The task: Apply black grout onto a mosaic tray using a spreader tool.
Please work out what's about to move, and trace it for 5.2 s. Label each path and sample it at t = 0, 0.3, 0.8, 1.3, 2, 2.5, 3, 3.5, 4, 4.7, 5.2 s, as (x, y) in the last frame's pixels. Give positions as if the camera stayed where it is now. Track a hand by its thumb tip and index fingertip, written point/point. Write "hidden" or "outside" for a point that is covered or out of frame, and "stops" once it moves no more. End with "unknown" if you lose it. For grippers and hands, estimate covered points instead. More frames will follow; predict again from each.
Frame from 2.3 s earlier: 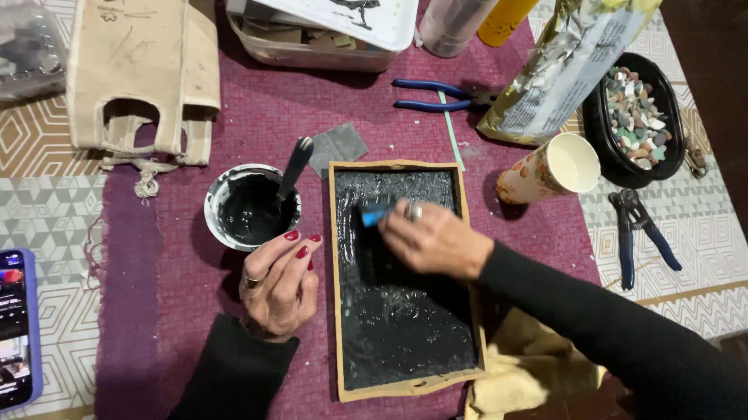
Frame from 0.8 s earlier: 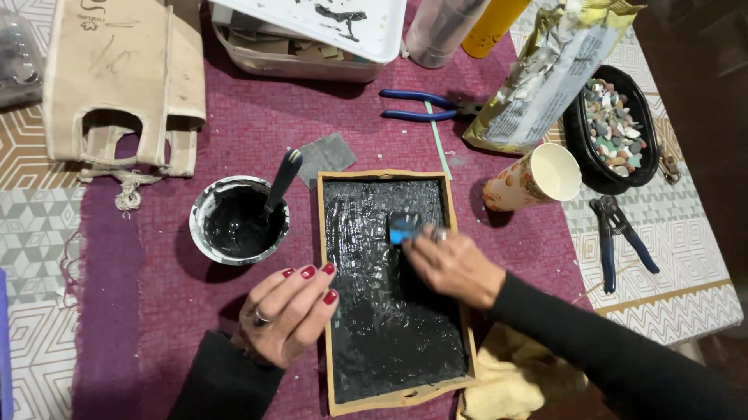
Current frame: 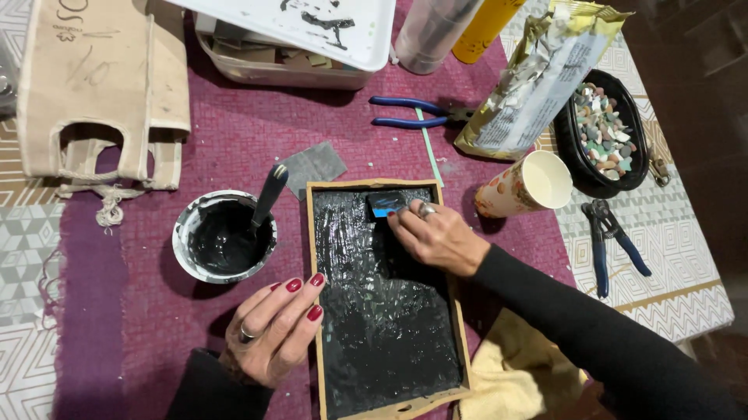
small blue grout spreader card: (386, 205) (379, 239) (379, 225) (384, 220) (374, 236) (348, 263) (360, 218) (394, 215) (383, 209) (426, 211) (407, 203)
left hand: (321, 305)/(319, 314) (323, 306)/(319, 311) (319, 301)/(315, 306) (321, 303)/(315, 305) (316, 295)/(307, 302) (317, 288)/(304, 300) (303, 284)/(300, 294) (311, 287)/(307, 293) (306, 286)/(306, 294) (302, 291)/(304, 297) (304, 289)/(303, 299)
right hand: (398, 224)/(394, 216) (396, 262)/(388, 256) (393, 248)/(385, 241) (398, 247)/(388, 238) (398, 236)/(394, 229) (364, 259)/(365, 263) (376, 212)/(374, 213) (414, 214)/(414, 216) (397, 209)/(399, 210) (435, 225)/(437, 222) (408, 221)/(408, 231)

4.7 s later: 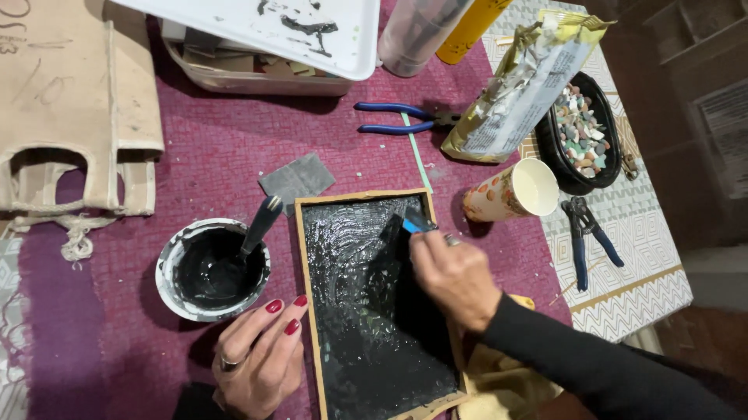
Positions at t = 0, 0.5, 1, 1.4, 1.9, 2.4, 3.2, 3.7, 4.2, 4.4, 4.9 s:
small blue grout spreader card: (417, 224) (396, 215) (361, 249) (383, 287) (401, 225) (392, 219) (391, 238) (397, 228) (398, 226) (407, 217) (404, 228)
left hand: (296, 317)/(300, 327) (299, 317)/(300, 329) (298, 330)/(298, 323) (299, 333)/(299, 322) (297, 318)/(300, 321) (298, 316)/(301, 321) (299, 319)/(302, 322) (300, 321)/(300, 322) (303, 316)/(301, 323) (296, 319)/(300, 321) (291, 320)/(298, 320)
right hand: (426, 238)/(428, 235) (398, 233)/(398, 244) (366, 285)/(355, 266) (402, 311)/(390, 295) (423, 242)/(411, 226) (408, 242)/(398, 227) (408, 263)/(397, 250) (413, 250)/(403, 238) (416, 242)/(407, 233) (424, 236)/(415, 223) (420, 247)/(411, 234)

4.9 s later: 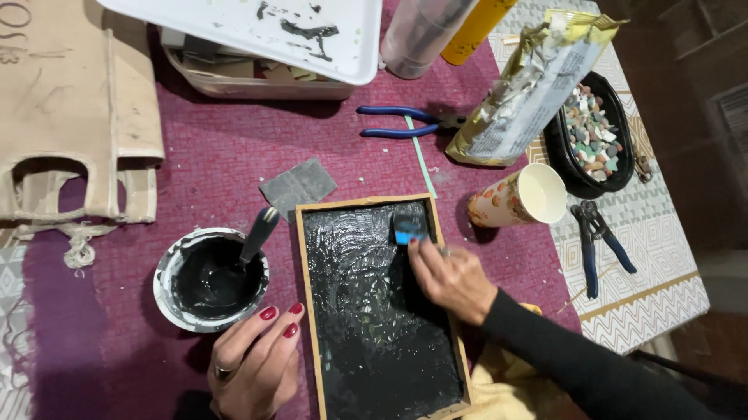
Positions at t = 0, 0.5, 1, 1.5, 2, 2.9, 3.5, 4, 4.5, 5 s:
small blue grout spreader card: (409, 230) (400, 236) (412, 227) (393, 255) (424, 291) (419, 246) (433, 238) (424, 234) (410, 237) (403, 234)
left hand: (293, 327)/(298, 329) (296, 330)/(300, 327) (292, 323)/(301, 328) (322, 340)/(320, 334) (404, 302)/(432, 270) (406, 253)/(405, 241) (427, 250)/(427, 252) (426, 247)/(417, 245) (406, 254)/(397, 251) (400, 251)/(389, 249)
right hand: (425, 249)/(416, 237) (409, 256)/(402, 243) (418, 243)/(419, 239) (407, 283)/(405, 262) (428, 298)/(451, 295) (480, 293)/(501, 286) (476, 296)/(498, 291) (480, 286)/(492, 288) stops

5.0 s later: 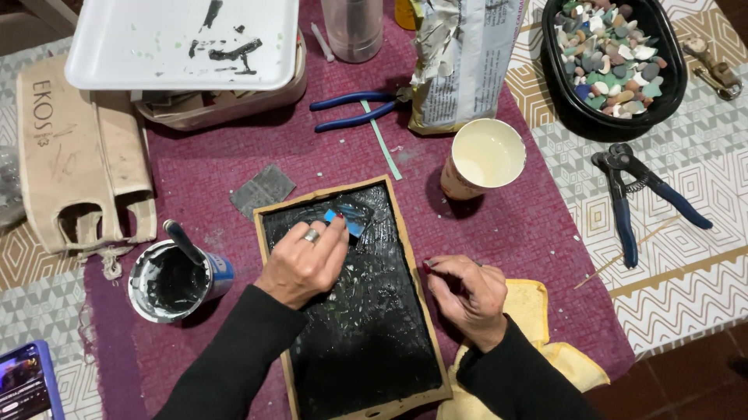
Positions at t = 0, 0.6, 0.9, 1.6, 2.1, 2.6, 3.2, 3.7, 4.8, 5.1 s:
small blue grout spreader card: (348, 218) (351, 221) (361, 220) (360, 223) (348, 222) (347, 249) (338, 293) (357, 294) (317, 401) (311, 371)
left hand: (342, 236)/(338, 234) (352, 231)/(350, 229) (360, 231)/(359, 233) (355, 238)/(353, 256) (343, 238)/(344, 251) (321, 256)/(334, 247) (326, 285)/(328, 286) (348, 285)/(346, 288) (240, 353)/(246, 354) (227, 346)/(235, 347)
right hand: (431, 267)/(436, 270) (430, 265)/(437, 269) (429, 268)/(435, 270) (430, 277)/(435, 271) (430, 279)/(436, 271) (428, 280)/(434, 271) (423, 272)/(426, 270) (393, 325)/(362, 293) (340, 385)/(340, 387) (337, 352)/(324, 355)

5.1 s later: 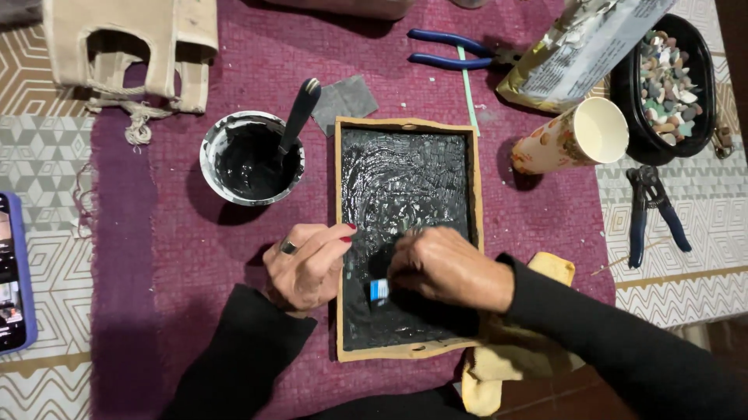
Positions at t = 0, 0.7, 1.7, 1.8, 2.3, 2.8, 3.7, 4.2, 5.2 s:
small blue grout spreader card: (379, 292) (390, 281) (410, 201) (403, 255) (405, 215) (432, 226) (435, 214) (396, 227) (388, 246)
right hand: (411, 277)/(396, 278) (420, 282)/(415, 280) (431, 204)/(432, 202) (425, 255)/(424, 254) (422, 213)/(423, 209) (455, 224)/(452, 220) (460, 220)/(458, 215) (421, 226)/(415, 218) (410, 244)/(413, 237)

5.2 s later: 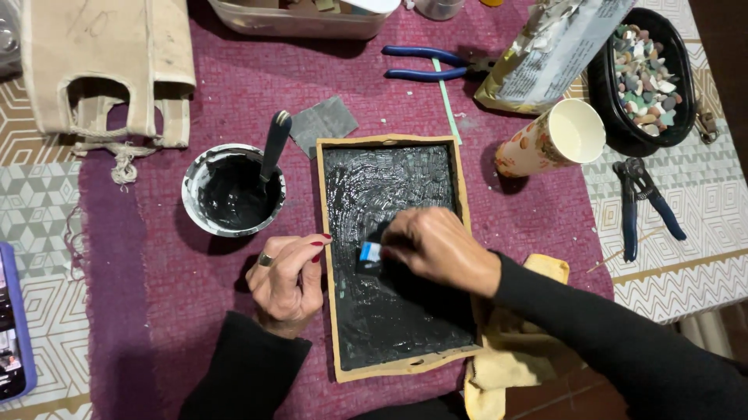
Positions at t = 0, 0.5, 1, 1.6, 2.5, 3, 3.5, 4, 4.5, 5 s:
small blue grout spreader card: (370, 255) (393, 181) (418, 300) (416, 183) (420, 195) (405, 319) (394, 185) (379, 308) (387, 218) (351, 268)
right hand: (392, 252)/(395, 245) (411, 182)/(413, 178) (451, 296)/(445, 287) (439, 177)/(433, 172) (441, 188)/(437, 183) (446, 320)/(425, 307) (419, 182)/(414, 175) (407, 302)/(399, 294) (414, 219)/(414, 213) (372, 262)/(370, 256)

